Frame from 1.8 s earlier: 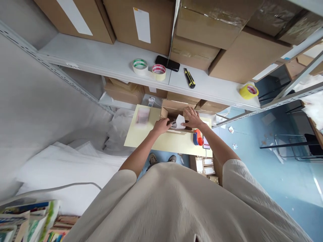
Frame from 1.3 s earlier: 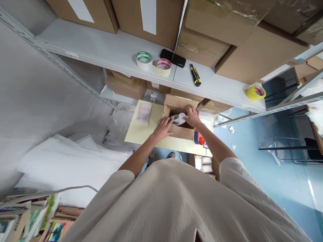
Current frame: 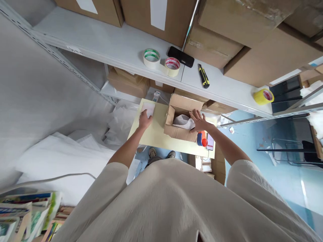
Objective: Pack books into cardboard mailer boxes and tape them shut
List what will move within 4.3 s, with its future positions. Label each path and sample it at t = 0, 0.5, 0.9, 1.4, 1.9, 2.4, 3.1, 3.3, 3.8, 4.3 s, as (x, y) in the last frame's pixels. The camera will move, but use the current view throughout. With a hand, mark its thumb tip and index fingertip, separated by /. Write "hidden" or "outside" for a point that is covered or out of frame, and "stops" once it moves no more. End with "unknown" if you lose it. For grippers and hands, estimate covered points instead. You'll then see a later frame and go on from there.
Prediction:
cardboard mailer box: (183, 119) (184, 119) (183, 119) (181, 123) (178, 123) (180, 123) (183, 121) (184, 120) (181, 119) (179, 119)
pinkish-white flat booklet: (148, 110) (146, 111) (148, 112) (174, 113) (179, 119) (185, 123) (187, 125) (187, 125) hidden hidden
left hand: (152, 116)/(148, 110) (145, 116)/(140, 114) (147, 117)/(144, 115) (168, 118)/(163, 113) (174, 120)/(174, 114) (178, 118)/(181, 114) (178, 135)/(181, 123) (180, 124)/(183, 114) (183, 126)/(183, 115) (180, 128)/(181, 116)
right hand: (189, 133)/(189, 112) (189, 134)/(189, 113) (189, 133)/(189, 113) (187, 132)/(188, 112) (186, 131)/(192, 112) (188, 131)/(195, 112) (202, 117)/(206, 110) (200, 115)/(202, 107) (200, 124)/(199, 121) (196, 138)/(198, 140)

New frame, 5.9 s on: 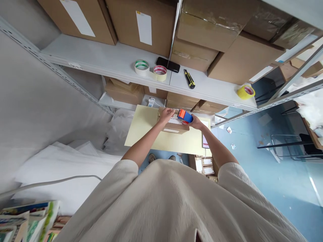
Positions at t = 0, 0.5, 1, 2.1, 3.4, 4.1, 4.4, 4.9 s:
blue and orange tape dispenser: (185, 116) (183, 117) (182, 118) (178, 115) (178, 116) (206, 122) (204, 123) (195, 122)
left hand: (175, 111)/(173, 112) (172, 115)/(169, 110) (168, 113)/(166, 108) (152, 113)/(147, 110) (168, 120)/(166, 109) (167, 121)/(165, 110) stops
right hand: (182, 124)/(189, 119) (183, 125)/(187, 119) (181, 125)/(185, 119) (184, 121)/(185, 116) (184, 122)/(184, 116) (212, 129)/(211, 125) (211, 128)/(208, 124) (199, 127)/(197, 121)

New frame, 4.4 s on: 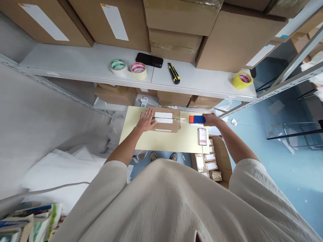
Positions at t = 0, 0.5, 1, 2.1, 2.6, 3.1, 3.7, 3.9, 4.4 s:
cardboard mailer box: (165, 120) (164, 120) (164, 121) (165, 120) (163, 126) (161, 126) stops
blue and orange tape dispenser: (197, 120) (187, 119) (189, 123) (187, 130) (191, 135) (187, 131) (189, 130) (189, 130) (186, 124)
left hand: (157, 121)/(154, 110) (159, 119)/(154, 110) (159, 120)/(153, 111) (156, 130)/(148, 117) (145, 122)/(140, 113) (158, 129)/(161, 124) (168, 131)/(167, 122) (168, 131)/(167, 122) (167, 127)/(168, 122)
right hand: (205, 125)/(203, 120) (194, 124)/(192, 118) (191, 129)/(192, 123) (188, 134)/(189, 129) unknown

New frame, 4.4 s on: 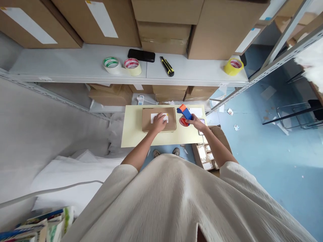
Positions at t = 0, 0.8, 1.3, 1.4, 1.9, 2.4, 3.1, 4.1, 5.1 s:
blue and orange tape dispenser: (185, 114) (172, 123) (189, 128) (194, 129) (200, 134) (195, 130) (189, 130) (197, 124) (164, 113)
nearly empty tape roll with red-printed core: (184, 122) hidden hidden hidden (202, 142) (196, 137) (189, 136) (194, 129) (165, 119)
left hand: (167, 120)/(167, 115) (162, 120)/(159, 113) (180, 123)/(176, 114) (185, 124)/(181, 115) (190, 128)/(186, 119) unknown
right hand: (185, 120)/(188, 118) (170, 131)/(177, 126) (186, 134)/(192, 131) (189, 136)/(196, 133) (195, 140)/(201, 138) (191, 137)/(195, 135) (187, 136)/(187, 134) (194, 125)/(194, 128) (166, 116)/(167, 114)

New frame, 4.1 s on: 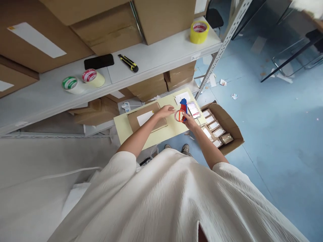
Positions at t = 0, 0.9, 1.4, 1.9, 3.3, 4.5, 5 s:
blue and orange tape dispenser: (183, 110) (149, 111) (147, 114) (147, 116) stops
nearly empty tape roll with red-printed core: (180, 116) (151, 117) (149, 119) (149, 119) (56, 99) (54, 94) (54, 94)
left hand: (176, 111)/(174, 110) (150, 115)/(148, 116) (151, 118)/(148, 119) (149, 117)/(145, 116) (56, 108)/(54, 107) (142, 76)/(144, 76) (158, 75)/(159, 74)
right hand: (180, 112)/(183, 115) (151, 114)/(152, 111) (148, 115)/(150, 115) (148, 114)/(148, 114) (53, 103)/(47, 87) (178, 52)/(179, 40) (193, 40)/(193, 35)

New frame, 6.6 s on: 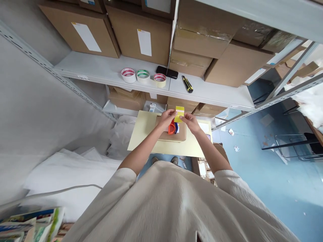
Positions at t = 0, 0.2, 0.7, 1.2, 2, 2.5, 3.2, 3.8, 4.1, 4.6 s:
yellow tape roll: (179, 114) (179, 111) (180, 116) (182, 114) (184, 114) (185, 113) stops
left hand: (179, 112)/(176, 113) (179, 114)/(176, 114) (182, 121)/(181, 112) (182, 119)/(184, 112) (183, 117)/(186, 111) (183, 118)/(187, 111) (182, 119)/(187, 114) stops
right hand: (179, 116)/(180, 116) (181, 114)/(182, 112) (184, 113)/(183, 113) (186, 112)/(186, 112) (188, 113)/(188, 111) (188, 112)/(189, 112) (188, 114)/(191, 115) (190, 113)/(192, 115) (190, 112)/(193, 112) (190, 112)/(195, 112)

